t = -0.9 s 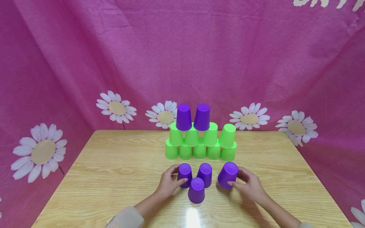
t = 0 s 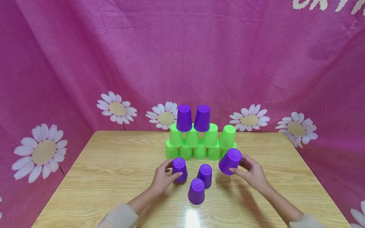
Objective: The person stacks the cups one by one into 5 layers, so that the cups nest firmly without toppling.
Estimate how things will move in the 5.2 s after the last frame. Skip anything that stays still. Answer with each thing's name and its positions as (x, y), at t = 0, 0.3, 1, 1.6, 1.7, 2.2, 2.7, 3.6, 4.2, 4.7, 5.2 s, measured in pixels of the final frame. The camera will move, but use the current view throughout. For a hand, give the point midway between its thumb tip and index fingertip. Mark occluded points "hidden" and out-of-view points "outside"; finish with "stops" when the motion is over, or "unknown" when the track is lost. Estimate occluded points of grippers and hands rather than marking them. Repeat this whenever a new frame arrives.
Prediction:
purple plastic cup: (230, 161) (231, 156) (234, 135) (227, 124) (226, 123) (223, 120) stops
purple plastic cup: (180, 170) (177, 165) (172, 159) (170, 150) (169, 148) (167, 139) (166, 126) (173, 107) (181, 100) (184, 97) (190, 96)
left hand: (181, 164) (179, 160) (174, 153) (171, 146) (171, 144) (168, 135) (166, 123) (174, 105) (181, 98) (184, 94) (191, 92)
right hand: (233, 160) (233, 155) (236, 136) (229, 125) (228, 124) (226, 121) (227, 120) (231, 119) (235, 131) (230, 146) (221, 161)

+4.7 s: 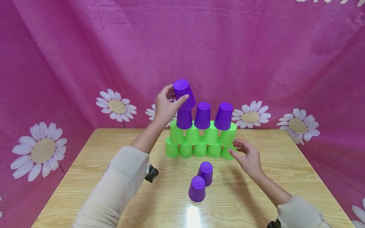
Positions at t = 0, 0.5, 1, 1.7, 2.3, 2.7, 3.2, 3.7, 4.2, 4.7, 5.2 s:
purple plastic cup: (184, 94) (190, 93) (193, 93) stops
purple plastic cup: (205, 173) (205, 173) (205, 173) (205, 173) (205, 172) (205, 172) (205, 171) (209, 168) (212, 164) (215, 160) (218, 153)
left hand: (184, 91) (191, 89) (193, 88) (196, 89) (197, 88) (196, 88) (187, 91) (172, 100) (167, 113) (170, 128) (178, 146)
right hand: (231, 143) (222, 158) (215, 166) (211, 169) (209, 170) (207, 171) (207, 170) (211, 165) (214, 162) (217, 158) (220, 152)

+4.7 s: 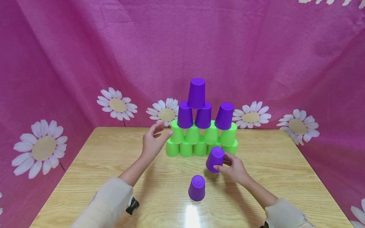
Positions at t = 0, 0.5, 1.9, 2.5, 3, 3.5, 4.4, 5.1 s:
purple plastic cup: (215, 160) (219, 152) (228, 130) (232, 113) (228, 101) (222, 97) (217, 95) (217, 94)
purple plastic cup: (197, 188) (197, 188) (197, 188) (197, 188) (197, 188) (197, 188) (190, 171) (186, 150)
left hand: (171, 127) (178, 145) (198, 179) (200, 182) (200, 184) (199, 184) (193, 167) (189, 148)
right hand: (217, 157) (221, 151) (229, 131) (232, 115) (229, 103) (223, 98) (217, 95) (219, 95)

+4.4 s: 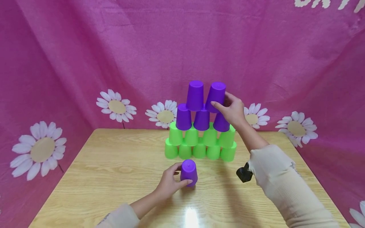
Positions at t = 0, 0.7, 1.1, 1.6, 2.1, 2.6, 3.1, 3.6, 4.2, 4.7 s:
purple plastic cup: (189, 173) (185, 152) (185, 141) (183, 134) (184, 120) (193, 99) (200, 84) (205, 79) (210, 72) (208, 71)
left hand: (192, 169) (187, 150) (187, 140) (185, 134) (186, 121) (193, 100) (200, 85) (206, 80) (210, 73) (209, 72)

